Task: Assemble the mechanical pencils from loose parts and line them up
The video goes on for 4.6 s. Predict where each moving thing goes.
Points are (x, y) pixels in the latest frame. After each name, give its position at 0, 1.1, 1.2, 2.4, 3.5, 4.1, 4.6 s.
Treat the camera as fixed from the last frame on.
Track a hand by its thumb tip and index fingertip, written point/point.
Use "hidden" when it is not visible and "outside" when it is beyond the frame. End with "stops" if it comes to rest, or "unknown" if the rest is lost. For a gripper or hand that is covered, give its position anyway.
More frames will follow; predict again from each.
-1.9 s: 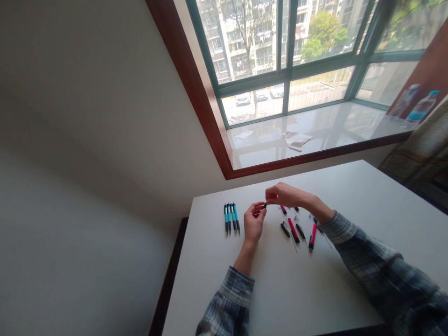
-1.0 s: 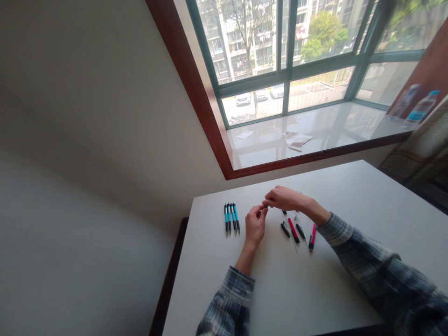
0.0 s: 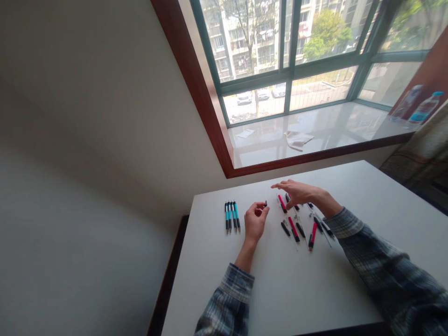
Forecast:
pink pencil barrel: (282, 203) (264, 195) (263, 196) (259, 197) (260, 196) (265, 201) (265, 200)
right hand: (287, 208)/(271, 187) (266, 203)/(251, 190) (265, 204)/(249, 191) (278, 201)/(276, 201) (276, 203)/(269, 203) (267, 191)/(264, 187) (267, 192)/(265, 191)

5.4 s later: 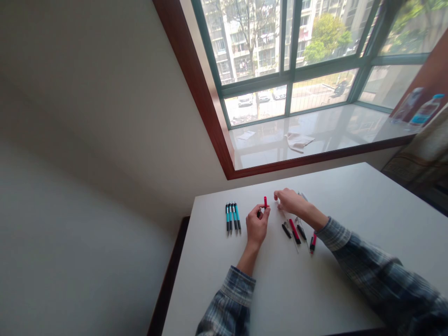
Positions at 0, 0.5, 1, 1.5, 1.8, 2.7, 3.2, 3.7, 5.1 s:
pink pencil barrel: (265, 203) (265, 202) (256, 199) (260, 203) (263, 204) (236, 196) (242, 196) (256, 200) (265, 204)
black pencil grip section: (259, 214) (259, 214) (253, 211) (256, 214) (258, 215) (236, 206) (241, 206) (252, 211) (258, 215)
thin white lead tube: (281, 211) (272, 203) (271, 202) (275, 196) (266, 193) (228, 189) (235, 186) (257, 189) (265, 194)
left hand: (271, 207)/(270, 209) (270, 206)/(269, 209) (262, 203)/(262, 207) (264, 208)/(264, 211) (266, 209)/(266, 212) (242, 199)/(243, 198) (247, 199)/(248, 199) (259, 203)/(259, 202) (268, 209)/(268, 210)
right hand: (280, 205)/(276, 200) (278, 201)/(274, 199) (278, 203)/(279, 203) (273, 192)/(276, 194) (269, 188)/(270, 190) (261, 210)/(251, 211) (259, 214)/(257, 215) (263, 200)/(263, 202) (267, 186)/(265, 185)

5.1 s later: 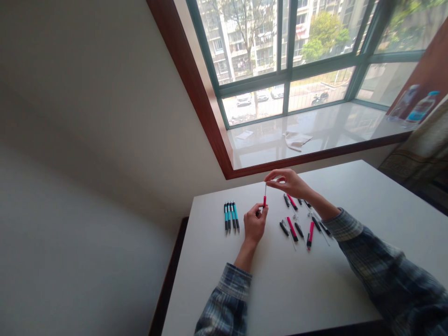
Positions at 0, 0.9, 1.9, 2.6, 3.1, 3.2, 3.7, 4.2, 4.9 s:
pink pencil barrel: (265, 202) (264, 201) hidden (263, 203) (262, 203) (263, 203) (265, 205) (291, 229) (301, 233)
black pencil grip section: (258, 213) (258, 212) (255, 208) (268, 179) (269, 182) (268, 184) (268, 197) (297, 226) (309, 228)
left hand: (268, 207)/(268, 208) (268, 206)/(268, 207) (262, 204)/(265, 206) (266, 206)/(265, 209) (266, 206)/(266, 208) (266, 207)/(266, 209) (266, 209)/(267, 208) (287, 227)/(287, 224) (296, 233)/(294, 226)
right hand: (266, 183)/(265, 182) (265, 191)/(266, 191) (262, 205)/(261, 207) (272, 175)/(271, 174) (271, 178)/(270, 177) (270, 180)/(269, 179) (271, 193)/(271, 193) (311, 230)/(307, 226) (324, 233)/(319, 228)

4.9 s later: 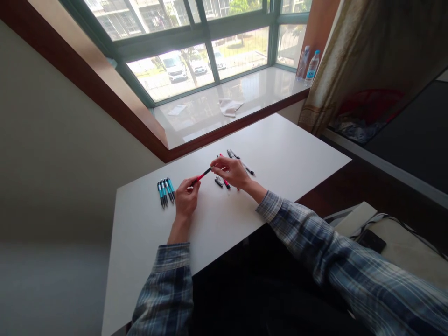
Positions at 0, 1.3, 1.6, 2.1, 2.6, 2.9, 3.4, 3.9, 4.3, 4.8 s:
pink pencil barrel: (200, 177) (217, 176) (217, 176) (211, 176) (200, 174) (188, 168) (167, 167) (148, 175) (132, 163) (121, 177)
black pencil grip section: (207, 172) (219, 172) (220, 171) (216, 173) (209, 172) (198, 165) (185, 167) (169, 182) (149, 174) (138, 187)
left hand: (200, 181)/(201, 176) (212, 179)/(211, 176) (212, 180)/(211, 176) (208, 180)/(209, 177) (200, 179)/(202, 176) (193, 177)/(195, 174) (181, 176)/(186, 175) (158, 178)/(166, 173) (110, 180)/(114, 172) (117, 184)/(120, 180)
right hand: (212, 169)/(211, 167) (224, 169)/(225, 169) (223, 169)/(223, 168) (217, 169)/(224, 173) (209, 166)/(215, 171) (200, 162)/(203, 164) (183, 164)/(186, 167) (168, 182)/(170, 183) (152, 178)/(151, 176) (141, 191)/(138, 188)

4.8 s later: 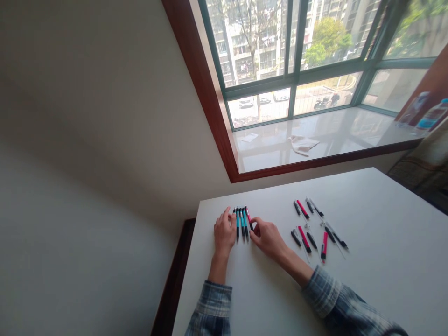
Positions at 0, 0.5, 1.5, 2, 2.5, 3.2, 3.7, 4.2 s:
pink pencil barrel: (249, 218) (250, 220) (261, 212) (257, 220) stops
black pencil grip section: (251, 227) (252, 229) (257, 230) stops
black pencil grip section: (295, 239) (295, 239) (295, 239) (295, 239) (295, 239) (278, 223) stops
left hand: (232, 214)/(231, 207) (234, 214)/(233, 208) (270, 219)/(269, 217) (253, 218)/(253, 215) (305, 241)/(293, 221) (292, 228)/(288, 217) (288, 223)/(286, 220) (288, 223)/(287, 221)
right hand: (252, 231)/(249, 226) (253, 234)/(248, 229) (301, 225)/(298, 226) (301, 223)/(299, 223) (299, 227)/(297, 227) (299, 210)/(298, 212) (297, 212)/(294, 211) (296, 217)/(293, 216)

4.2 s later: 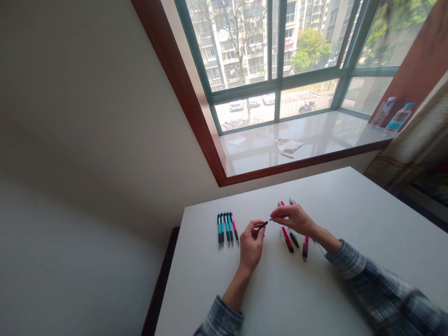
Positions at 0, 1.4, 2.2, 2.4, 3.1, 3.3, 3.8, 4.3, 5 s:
left hand: (266, 227)/(266, 224) (267, 227)/(268, 225) (268, 228)/(270, 225) (269, 228)/(270, 226) (270, 228)/(272, 227) (270, 229)/(271, 228) (272, 232)/(273, 221) (266, 228)/(265, 229) (260, 223)/(256, 221)
right hand: (273, 220)/(271, 219) (271, 223)/(272, 225) (273, 224)/(274, 225) (273, 223)/(275, 225) (273, 225)/(277, 227) (271, 224)/(282, 230) (271, 223)/(282, 230) (284, 237)/(275, 221) (295, 259)/(271, 222)

